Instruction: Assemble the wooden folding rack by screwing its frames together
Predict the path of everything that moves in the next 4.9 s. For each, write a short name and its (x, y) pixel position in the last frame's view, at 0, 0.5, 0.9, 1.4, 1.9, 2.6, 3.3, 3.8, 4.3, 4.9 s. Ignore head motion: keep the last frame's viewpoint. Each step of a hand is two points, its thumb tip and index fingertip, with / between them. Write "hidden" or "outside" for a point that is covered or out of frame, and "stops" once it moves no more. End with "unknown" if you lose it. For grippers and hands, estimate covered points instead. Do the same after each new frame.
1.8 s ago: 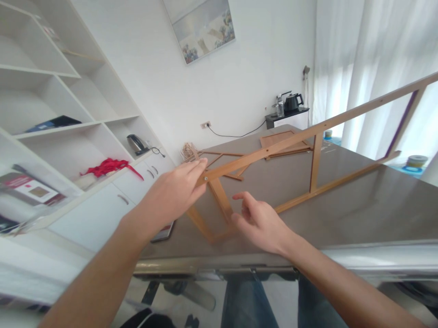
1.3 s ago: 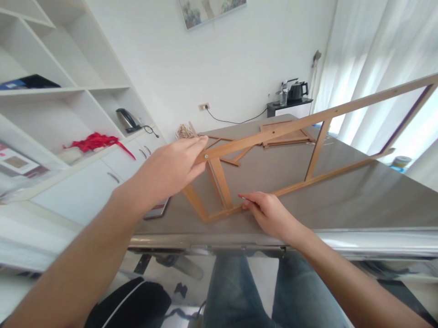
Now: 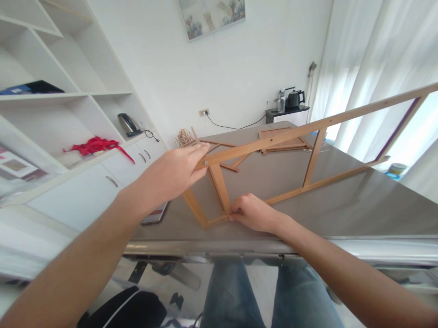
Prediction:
ladder-shaped wooden side frame: (313, 159) (316, 155) (315, 155) (312, 154) (311, 154) (308, 155) (306, 156) (307, 155) (303, 155) (304, 156)
wooden shelf panel: (219, 187) (219, 187) (217, 188) (210, 190) (205, 192) (204, 193) (205, 193) (206, 192) (202, 196) (202, 195)
small metal hex key: hidden (235, 196) (226, 176) (211, 165) (207, 165) (204, 166) stops
left hand: (205, 167)/(211, 147) (202, 167)/(208, 149) (204, 167)/(206, 157) (205, 166)/(205, 155) (204, 164)/(205, 155) (205, 164)/(206, 155) (206, 165)/(206, 157) (208, 165)/(208, 155) stops
right hand: (232, 218)/(238, 223) (245, 200)/(232, 198) (231, 180)/(230, 189) (220, 169)/(216, 177) (230, 174)/(221, 187) (217, 169)/(214, 169) (219, 185)/(200, 171) (208, 186)/(204, 173) (201, 180)/(197, 174) (204, 180)/(200, 177)

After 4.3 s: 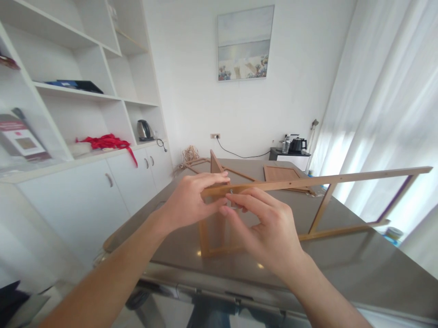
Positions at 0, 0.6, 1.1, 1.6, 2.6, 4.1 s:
wooden shelf panel: (218, 221) (218, 220) (218, 220) (217, 204) (217, 204) (226, 225)
left hand: (228, 199)/(231, 180) (228, 197)/(230, 180) (229, 199)/(227, 175) (226, 229)/(213, 214) (227, 234)/(223, 229) (218, 191)/(228, 177)

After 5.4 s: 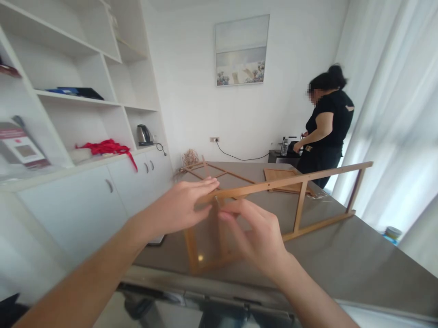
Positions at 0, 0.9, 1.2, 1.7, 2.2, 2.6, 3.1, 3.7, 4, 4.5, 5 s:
ladder-shaped wooden side frame: (300, 206) (306, 204) (310, 206) (313, 206) (303, 204) (296, 203) stops
wooden shelf panel: (221, 230) (222, 228) (224, 229) (228, 219) (219, 214) (214, 215) (211, 226) stops
small metal hex key: (219, 204) (222, 202) (224, 204) (227, 209) (227, 209) (227, 209) (214, 204) stops
left hand: (211, 203)/(221, 184) (212, 196)/(225, 188) (216, 197)/(228, 188) (215, 195)/(228, 187) (206, 195)/(220, 186) (201, 195)/(214, 188) (203, 195)/(216, 187) (210, 199)/(216, 184) (211, 199)/(215, 185) (209, 199)/(214, 188) (213, 202)/(214, 188)
right hand: (225, 215)/(223, 219) (228, 212)/(227, 216) (230, 216)/(229, 219) (230, 226)/(240, 210) (218, 227)/(214, 222) (212, 230)/(212, 224) (224, 219)/(213, 211) (225, 215)/(218, 211) (224, 217)/(219, 211) (223, 223)/(217, 209) (217, 215)/(216, 213)

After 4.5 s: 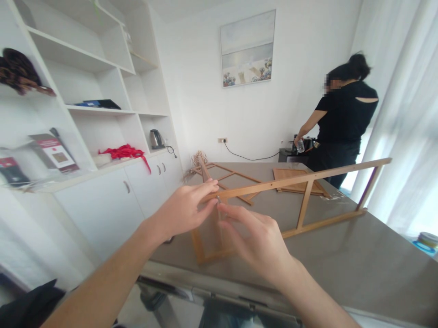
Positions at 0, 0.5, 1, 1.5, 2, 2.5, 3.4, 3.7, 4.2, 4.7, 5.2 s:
right hand: (226, 223)/(220, 209) (220, 215)/(219, 214) (226, 211)/(221, 208) (227, 212)/(224, 211) (231, 222)/(219, 213) (223, 216)/(218, 214) (229, 211)/(223, 211) (226, 213)/(218, 211) (226, 218)/(217, 212) stops

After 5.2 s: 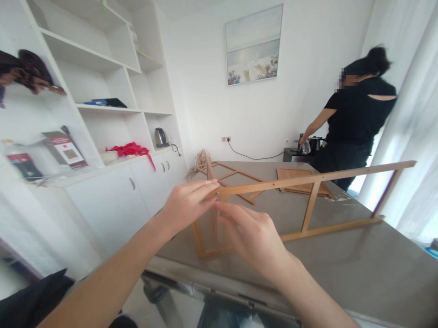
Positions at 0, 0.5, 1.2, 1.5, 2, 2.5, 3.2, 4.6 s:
ladder-shaped wooden side frame: (310, 207) (308, 207) (299, 207) (300, 205) stops
wooden shelf panel: (214, 220) (213, 222) (210, 222) (210, 221) (213, 207) (212, 209) (213, 208) (214, 213)
left hand: (216, 197)/(220, 188) (218, 197)/(219, 188) (216, 195)/(219, 186) (216, 199)/(218, 187) (208, 173)/(217, 171) (213, 173)/(217, 178) (216, 170)/(216, 178) (209, 189)/(220, 181)
right hand: (227, 217)/(216, 208) (218, 214)/(219, 209) (218, 210)/(216, 211) (217, 209)/(217, 211) (216, 209)/(218, 211) (216, 209)/(217, 213) (216, 210)/(217, 211) (219, 203)/(217, 214)

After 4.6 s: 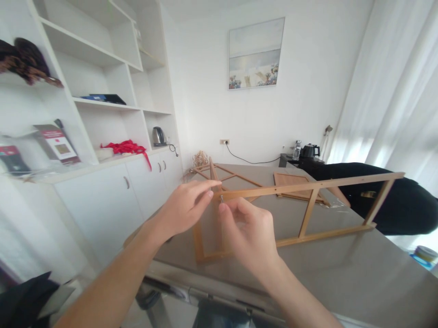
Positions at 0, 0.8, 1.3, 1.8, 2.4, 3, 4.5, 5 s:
wooden shelf panel: (217, 217) (217, 208) stops
left hand: (213, 192)/(224, 185) (202, 233)/(209, 228) (213, 243)/(217, 230) (213, 245)/(216, 232) (214, 243)/(215, 227) (215, 243)/(218, 230) (215, 241)/(217, 231) (212, 245)/(216, 232)
right hand: (225, 207)/(222, 218) (230, 215)/(223, 210) (231, 212)/(232, 214) (230, 211)/(233, 217) (231, 210)/(231, 215) (228, 211)/(240, 231) (228, 211)/(235, 232) (239, 223)/(235, 240)

